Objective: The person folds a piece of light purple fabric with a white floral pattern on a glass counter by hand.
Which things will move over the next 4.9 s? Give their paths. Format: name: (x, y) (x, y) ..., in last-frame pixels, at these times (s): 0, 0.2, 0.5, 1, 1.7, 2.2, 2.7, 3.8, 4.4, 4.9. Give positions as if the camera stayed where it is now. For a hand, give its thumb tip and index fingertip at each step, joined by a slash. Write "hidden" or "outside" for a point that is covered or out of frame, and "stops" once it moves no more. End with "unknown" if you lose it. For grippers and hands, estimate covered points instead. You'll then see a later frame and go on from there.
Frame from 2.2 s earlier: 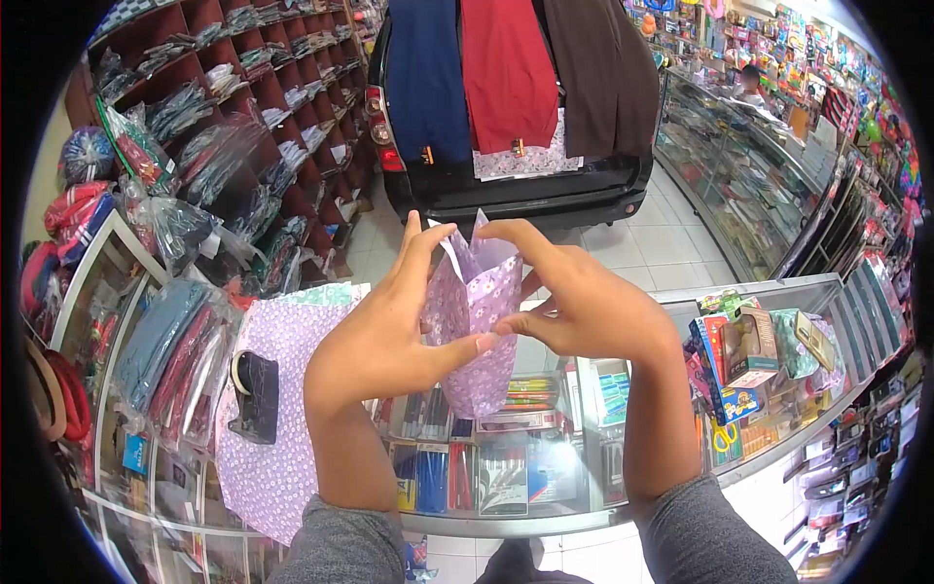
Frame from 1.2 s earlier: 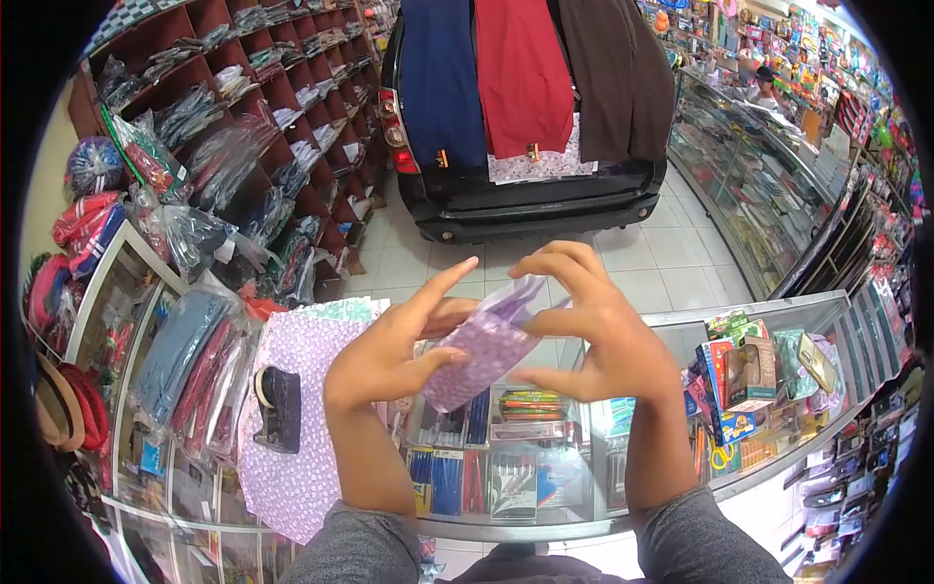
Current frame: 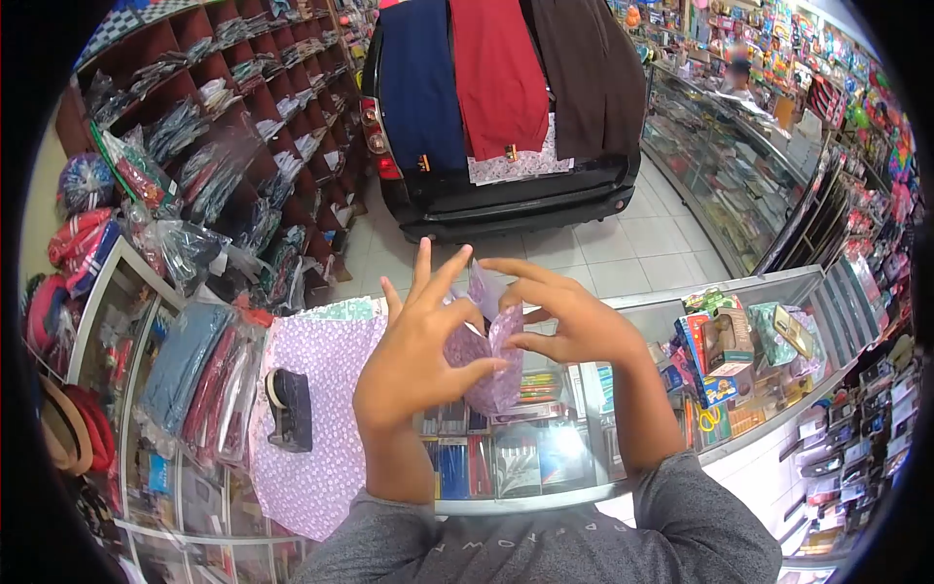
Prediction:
purple floral paper-wrapped package: (486, 343) (484, 336) (467, 344) (439, 340) (431, 329) (453, 323) (484, 323) (455, 337) (455, 345) (465, 352)
left hand: (495, 369)/(471, 336) (491, 363)/(477, 292) (495, 368)/(400, 277) (450, 366)/(380, 313) (443, 348)/(393, 316) (454, 348)/(428, 307) (485, 356)/(451, 307) (443, 354)/(438, 345) (431, 357)/(434, 358) (432, 370)/(432, 364)
right hand: (512, 345)/(501, 308) (505, 343)/(487, 288) (485, 359)/(479, 277) (459, 363)/(455, 317) (453, 352)/(454, 329) (461, 333)/(473, 307) (500, 337)/(501, 314) (461, 354)/(464, 338) (461, 361)/(464, 343) (460, 375)/(462, 363)

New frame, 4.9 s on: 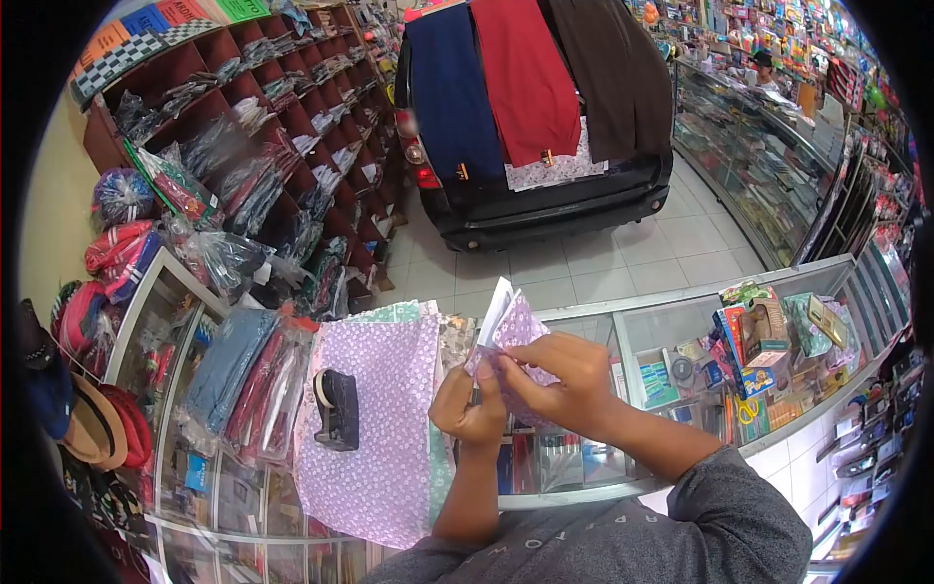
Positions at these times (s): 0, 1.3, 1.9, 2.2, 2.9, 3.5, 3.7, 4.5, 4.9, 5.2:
purple floral paper-wrapped package: (514, 345) (540, 359) (576, 392) (605, 381) (606, 313) (602, 307) (601, 304) (565, 275) (556, 288) (548, 301)
left hand: (482, 363)/(482, 358) (508, 360)/(498, 335) (571, 361)/(551, 264) (598, 372)/(585, 293) (579, 327)/(564, 312) (585, 320)/(564, 325) (582, 313)/(569, 315) (532, 287)/(494, 239) (514, 284)/(493, 259) (496, 290)/(472, 255)
right hand: (510, 365)/(512, 353) (525, 382)/(505, 344) (601, 350)/(606, 328) (633, 330)/(635, 310) (629, 266)/(632, 259) (626, 265)/(629, 256) (620, 260)/(619, 247) (603, 280)/(601, 245) (613, 273)/(606, 240) (610, 288)/(602, 262)

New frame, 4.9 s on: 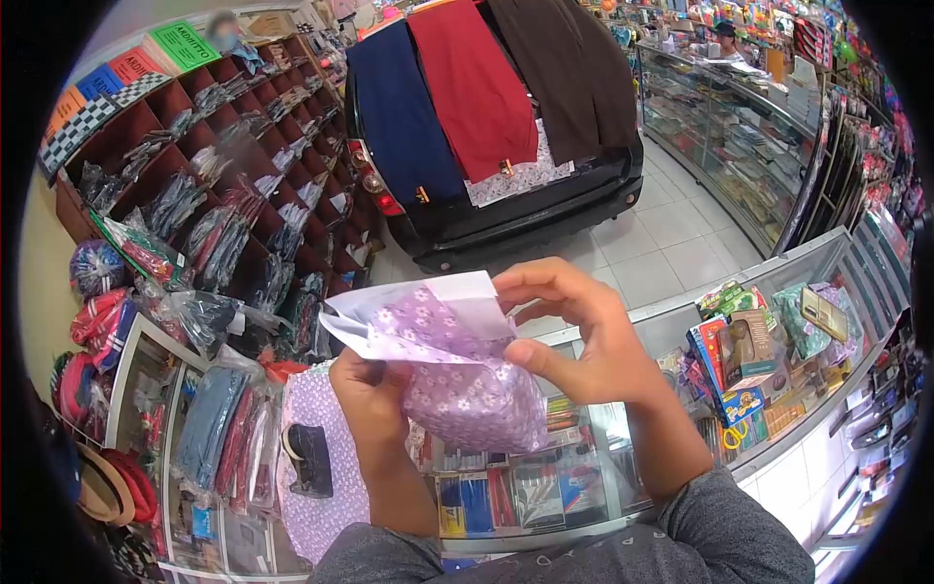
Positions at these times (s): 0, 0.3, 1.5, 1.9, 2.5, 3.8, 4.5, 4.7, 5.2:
purple floral paper-wrapped package: (450, 365) (447, 376) (439, 333) (457, 358) (508, 425) (475, 409) (474, 397) (473, 404) (491, 418)
left hand: (408, 361)/(397, 327) (394, 366)/(380, 321) (398, 348)/(378, 312) (422, 363)/(390, 318) (472, 403)/(474, 380) (449, 406)/(449, 399) (452, 384)/(442, 356) (439, 394)/(442, 378) (428, 400)/(437, 390)
right hand: (501, 355)/(498, 307) (505, 367)/(496, 334) (481, 381)/(485, 306) (493, 360)/(485, 335) (512, 419)/(511, 409) (502, 409)/(495, 399) (503, 407)/(499, 396) (505, 411)/(499, 399) (499, 384)/(487, 364)

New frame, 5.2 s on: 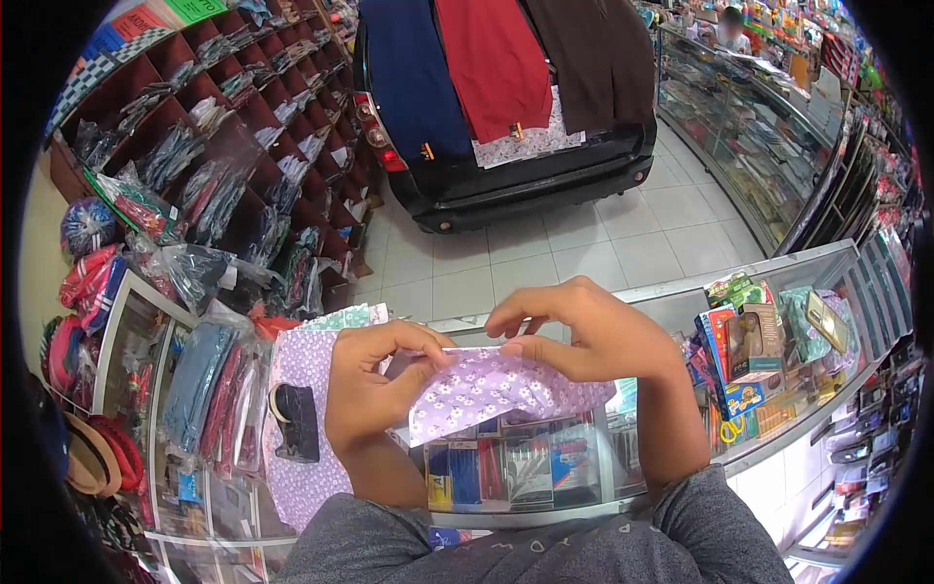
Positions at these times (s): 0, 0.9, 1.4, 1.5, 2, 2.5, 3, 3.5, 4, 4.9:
left hand: (430, 367)/(441, 357) (437, 364)/(439, 330) (456, 383)/(463, 362) (455, 382)/(461, 359) (444, 368)/(464, 348) (446, 381)/(469, 367) (462, 383)/(462, 355) (445, 405)/(447, 325) (444, 348)/(436, 334) (460, 377)/(449, 346)
right hand: (511, 355)/(498, 332) (520, 358)/(490, 341) (498, 374)/(488, 360) (497, 375)/(487, 360) (498, 359)/(485, 351) (492, 363)/(480, 349) (500, 370)/(491, 360) (513, 351)/(499, 344) (500, 337)/(496, 332) (494, 355)/(489, 344)

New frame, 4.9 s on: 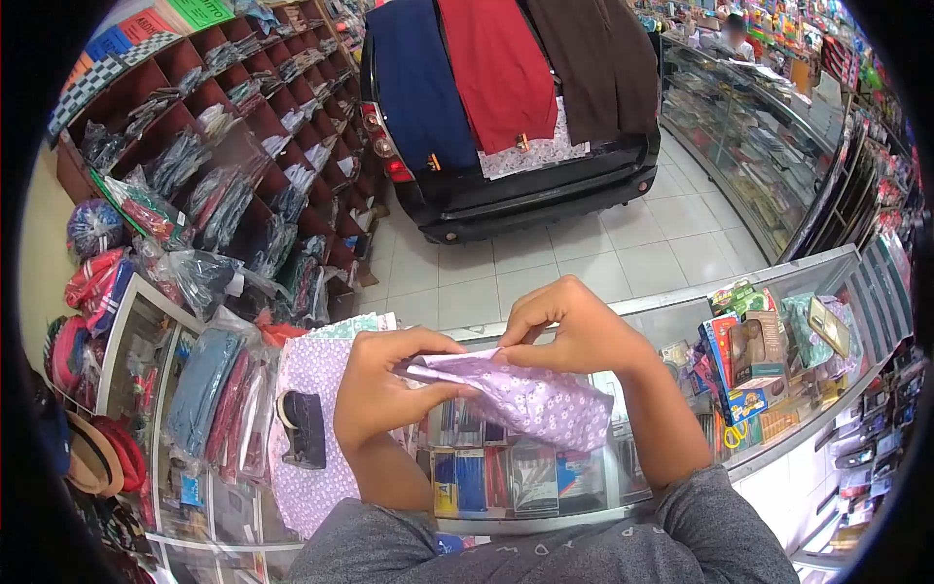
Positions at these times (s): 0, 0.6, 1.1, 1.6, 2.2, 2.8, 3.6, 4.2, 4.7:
purple floral paper-wrapped package: (522, 399) (521, 409) (518, 407) (520, 397) (521, 396) (505, 392) (502, 383) (503, 394) (504, 336)
left hand: (471, 384)/(461, 354) (459, 374)/(458, 346) (456, 359)/(459, 333) (465, 380)/(457, 328) (468, 362)/(458, 306) (449, 343)/(434, 300) (457, 347)/(443, 310) (458, 346)/(451, 303) (439, 312)/(397, 249)
right hand: (504, 363)/(499, 352) (507, 371)/(499, 362) (499, 369)/(493, 357) (502, 357)/(499, 349) (503, 355)/(500, 346) (496, 377)/(495, 348) (492, 361)/(490, 311) (491, 373)/(484, 329) (521, 310)/(523, 299)

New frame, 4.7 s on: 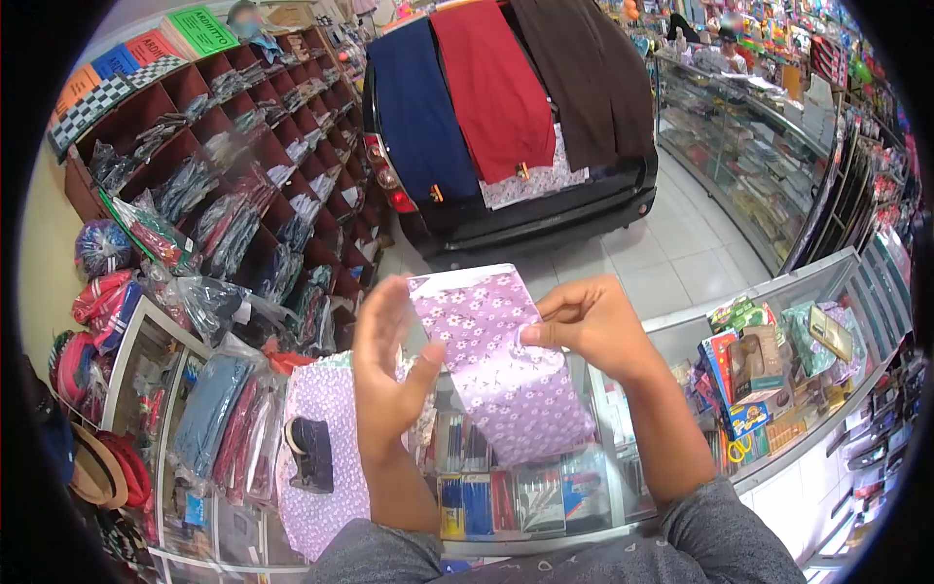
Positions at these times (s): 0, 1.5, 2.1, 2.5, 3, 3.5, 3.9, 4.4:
purple floral paper-wrapped package: (504, 364) (487, 378) (497, 367) (517, 384) (528, 383) (522, 380) (523, 380) (519, 372)
left hand: (441, 342)/(401, 283) (467, 344)/(459, 325) (455, 341)/(438, 319) (471, 370)/(457, 344) (487, 381)/(474, 357) (494, 371)/(485, 352) (490, 362)/(475, 342) (512, 371)/(494, 317)
right hand: (519, 339)/(521, 328) (506, 339)/(498, 323) (509, 341)/(503, 322) (518, 366)/(504, 339) (536, 366)/(519, 344) (538, 373)/(531, 346) (545, 360)/(547, 326) (548, 339)/(555, 304)

